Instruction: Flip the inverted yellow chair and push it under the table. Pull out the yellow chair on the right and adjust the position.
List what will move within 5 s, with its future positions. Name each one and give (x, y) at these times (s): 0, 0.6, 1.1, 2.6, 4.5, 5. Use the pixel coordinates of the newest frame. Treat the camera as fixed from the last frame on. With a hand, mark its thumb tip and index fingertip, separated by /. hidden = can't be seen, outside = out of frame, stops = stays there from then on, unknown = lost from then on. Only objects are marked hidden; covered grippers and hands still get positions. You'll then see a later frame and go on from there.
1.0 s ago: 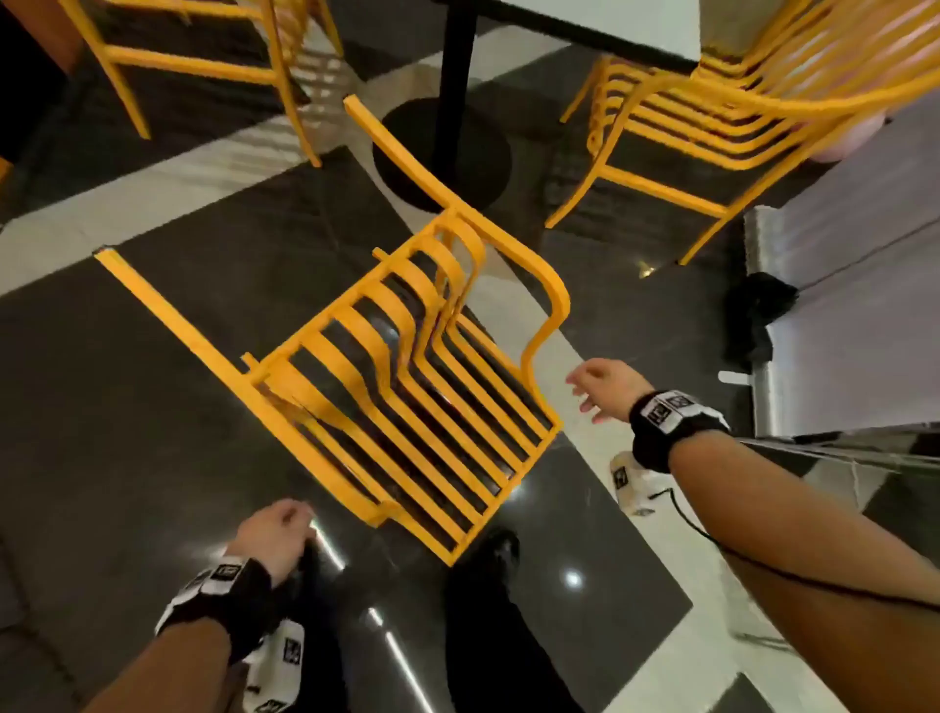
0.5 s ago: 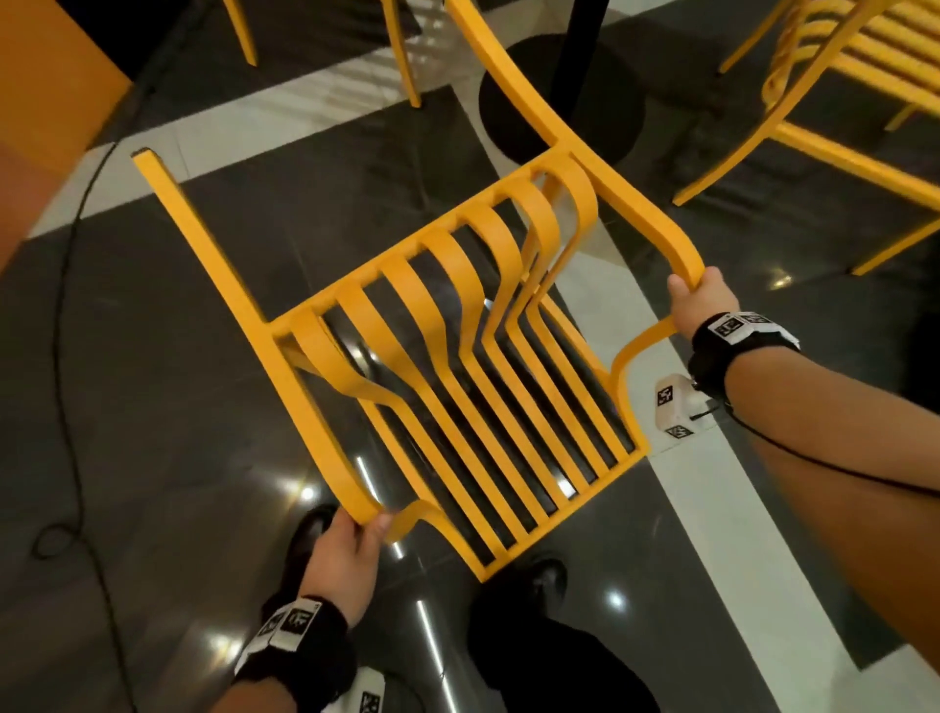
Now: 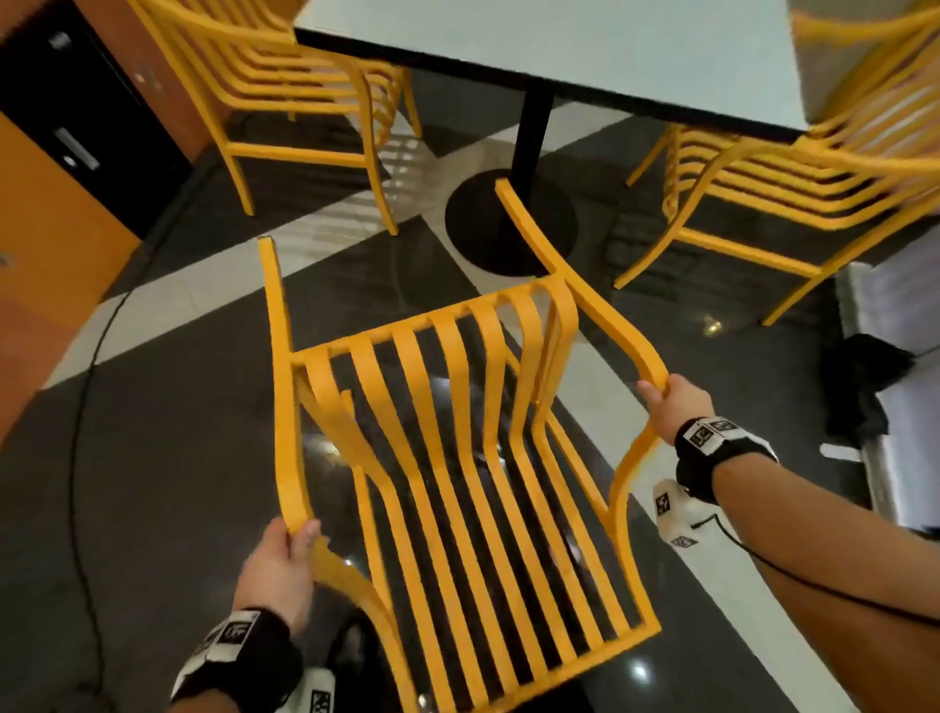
yellow slatted armchair: (452, 463) (424, 470) (428, 461) (480, 285) (506, 258) (506, 258)
left hand: (311, 517)/(316, 525) (202, 418)/(210, 394) (191, 644)/(177, 676) (302, 196)/(276, 191) unknown
right hand: (643, 379)/(658, 398) (638, 370)/(654, 408) (647, 304)/(663, 310) (644, 288)/(649, 297) unknown

